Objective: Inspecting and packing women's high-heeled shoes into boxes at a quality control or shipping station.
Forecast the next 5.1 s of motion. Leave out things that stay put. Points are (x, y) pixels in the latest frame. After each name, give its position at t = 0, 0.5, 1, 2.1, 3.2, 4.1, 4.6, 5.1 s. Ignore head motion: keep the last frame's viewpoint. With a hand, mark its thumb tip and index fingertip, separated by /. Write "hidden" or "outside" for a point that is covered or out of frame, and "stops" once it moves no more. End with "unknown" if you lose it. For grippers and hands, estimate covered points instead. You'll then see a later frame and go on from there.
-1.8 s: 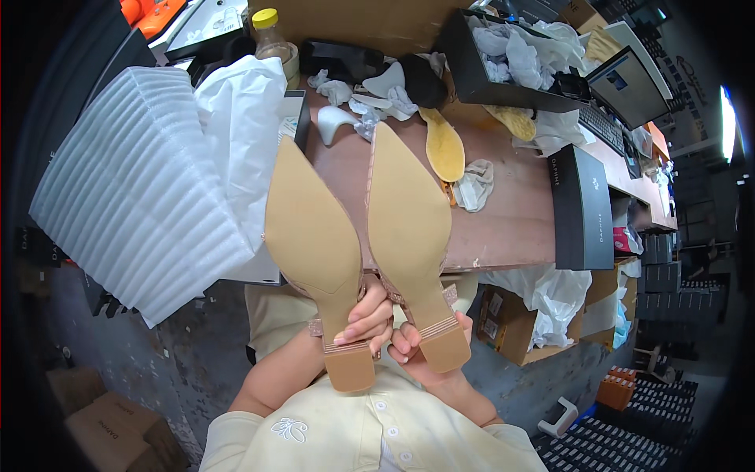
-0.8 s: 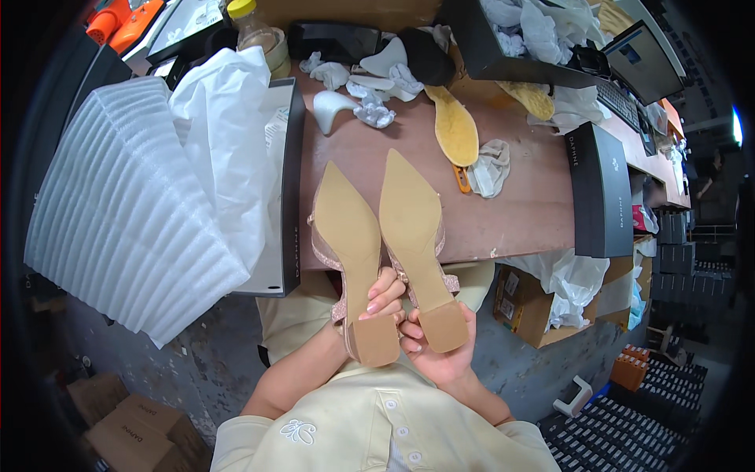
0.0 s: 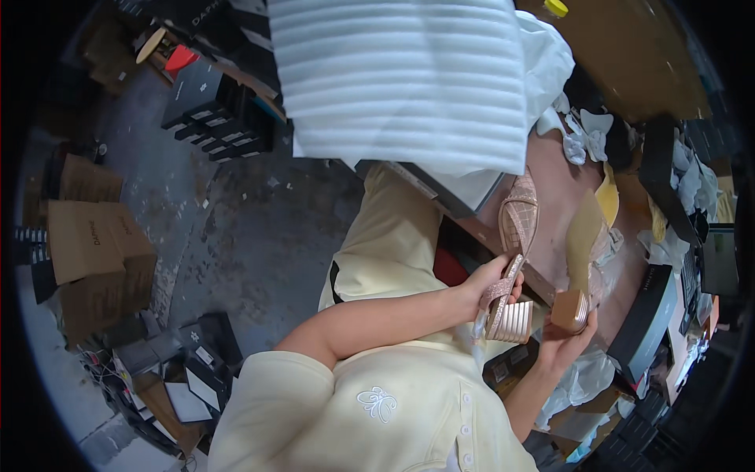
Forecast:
pink slingback high-heeled shoe: (513, 254) (516, 271) (518, 284) (503, 210) (523, 204) (550, 207) (560, 221) (542, 224)
pink slingback high-heeled shoe: (583, 254) (577, 264) (585, 293) (580, 248) (591, 230) stops
yellow and white fleece insole: (608, 195) (608, 195) (608, 195) (608, 195) (602, 179) (650, 239) outside outside
left hand: (513, 247)/(518, 280) (519, 254)/(522, 284) (520, 303)/(524, 312) (510, 246)/(511, 231) (527, 235)/(530, 229) (555, 253)/(567, 237) (569, 262)/(568, 252) (552, 269)/(547, 274)
right hand: (596, 311)/(580, 290) (595, 321)/(572, 296) (590, 356)/(568, 322) (576, 309)/(556, 282) (594, 186)/(602, 193) (647, 250)/(641, 229) (581, 15)/(583, 13) (542, 9)/(560, 4)

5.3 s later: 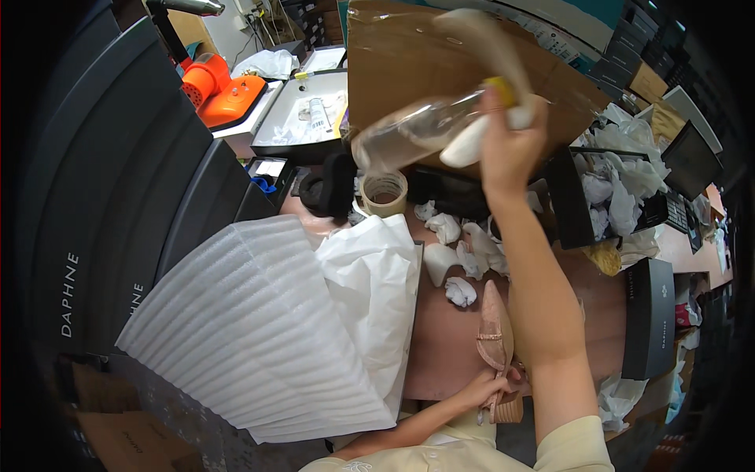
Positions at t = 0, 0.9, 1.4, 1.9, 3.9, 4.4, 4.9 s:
pink slingback high-heeled shoe: (495, 340) (438, 386) (435, 387) (434, 388) (383, 304) stops
pink slingback high-heeled shoe: (533, 335) (533, 335) (533, 335) (533, 335) (526, 344) (485, 390) (478, 396)
yellow and white fleece insole: (501, 77) (455, 311) (426, 386) (420, 382) (575, 368) (566, 376) (480, 343)
clear bottle with yellow cap: (427, 127) (388, 176) stops
left hand: (507, 381)/(515, 375) (436, 398)/(464, 410) (407, 396)/(447, 432) (406, 397)/(444, 432) (522, 372)/(502, 348) (493, 414)/(480, 379) (484, 411)/(468, 383)
right hand: (489, 98)/(498, 94) (472, 200)/(468, 211) (459, 396)/(456, 387) (452, 389)/(447, 381) (579, 378)/(566, 364) (566, 396)/(556, 379) (493, 373)/(493, 364)

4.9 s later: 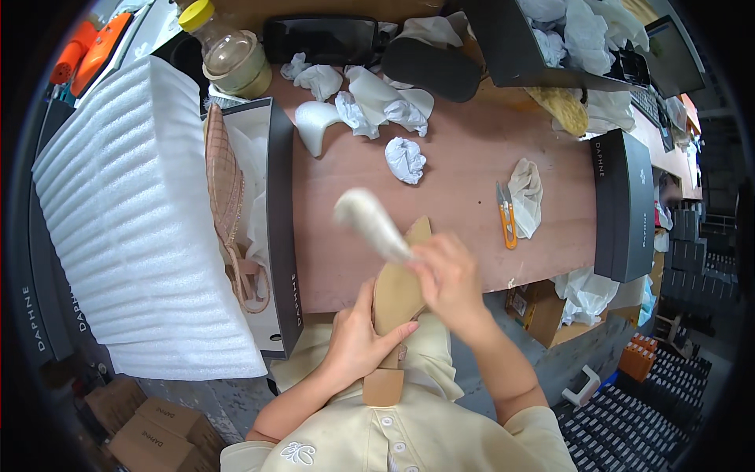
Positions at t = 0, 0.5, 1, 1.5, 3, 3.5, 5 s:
pink slingback high-heeled shoe: (398, 304) (395, 307) (393, 313) (403, 307) (401, 300) (400, 303) (427, 280)
yellow and white fleece insole: (380, 230) (394, 215) (400, 234) (433, 229) (414, 191) (362, 285) (558, 156)
left hand: (414, 324)/(387, 284) (408, 326)/(390, 291) (411, 325)/(392, 287) (412, 325)/(394, 287) (411, 322)/(394, 284) (412, 323)/(396, 286) (398, 279)/(407, 247)
right hand: (416, 270)/(411, 257) (406, 285)/(402, 274) (408, 278)/(402, 266) (443, 280)/(443, 272) (429, 239)/(426, 229) (422, 296)/(414, 289) (515, 220)/(520, 192)

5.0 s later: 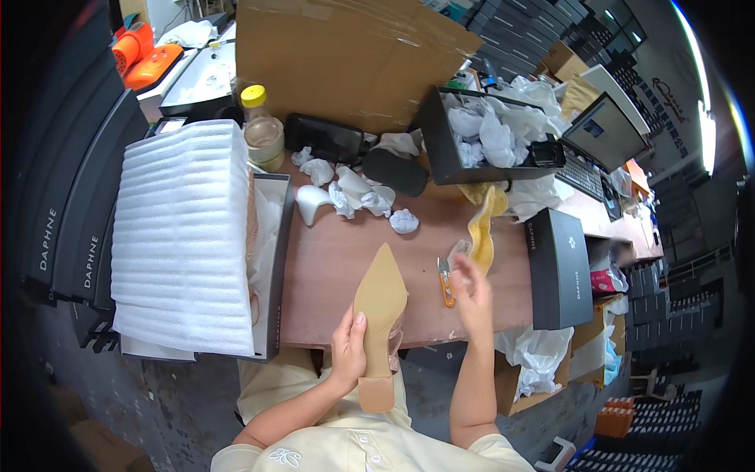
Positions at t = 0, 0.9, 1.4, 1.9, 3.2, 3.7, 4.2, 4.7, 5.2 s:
pink slingback high-heeled shoe: (251, 230) (251, 230) (251, 230) (251, 230) (251, 230) (251, 230) (251, 230) (251, 230) (231, 325)
pink slingback high-heeled shoe: (381, 316) (378, 316) (357, 331) (344, 347) (347, 343) (358, 336) (406, 290) (393, 271) (398, 277)
yellow and white fleece insole: (481, 230) (480, 224) (488, 275) (361, 289) (407, 262) (492, 217) (492, 231) stops
white ribbed foam sheet: (183, 236) (183, 236) (183, 236) (183, 236) (183, 236) (183, 236) (183, 236) (135, 199) (208, 243)
left hand: (359, 314)/(367, 296) (375, 323)/(363, 297) (356, 328)/(346, 308) (349, 336)/(343, 316) (347, 338)/(343, 317) (353, 338)/(348, 311) (374, 300)/(385, 284) (211, 294)/(198, 260) (200, 284)/(207, 268)
right hand: (448, 278)/(454, 260) (458, 244)/(484, 236) (499, 278)/(486, 266) (378, 315)/(382, 308) (396, 298)/(399, 290) (473, 257)/(491, 241) (418, 362)/(420, 331) (381, 313)/(400, 281) (419, 337)/(438, 294)

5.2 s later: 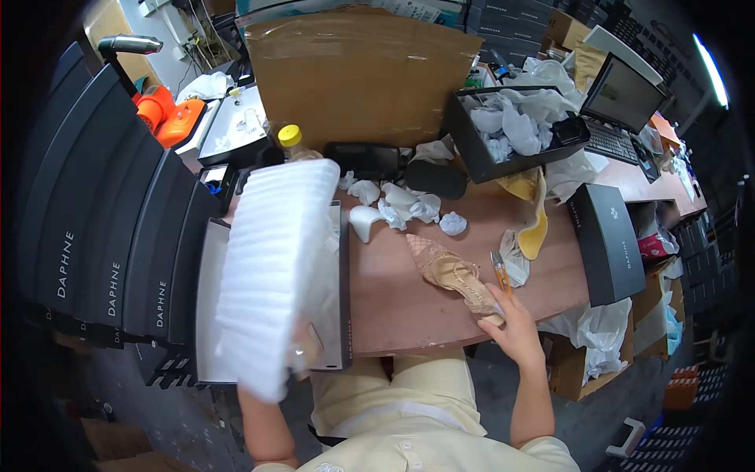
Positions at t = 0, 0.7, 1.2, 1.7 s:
pink slingback high-heeled shoe: (304, 340) (389, 305) (389, 274) (375, 253)
white ribbed foam sheet: (274, 271) (247, 286) stops
left hand: (272, 307)/(277, 293) (377, 321)/(373, 296) (404, 311)/(372, 281) (384, 315)/(374, 283)
right hand: (481, 329)/(494, 285) (275, 443)/(240, 420) (414, 239)/(417, 233) (411, 309)/(409, 302)

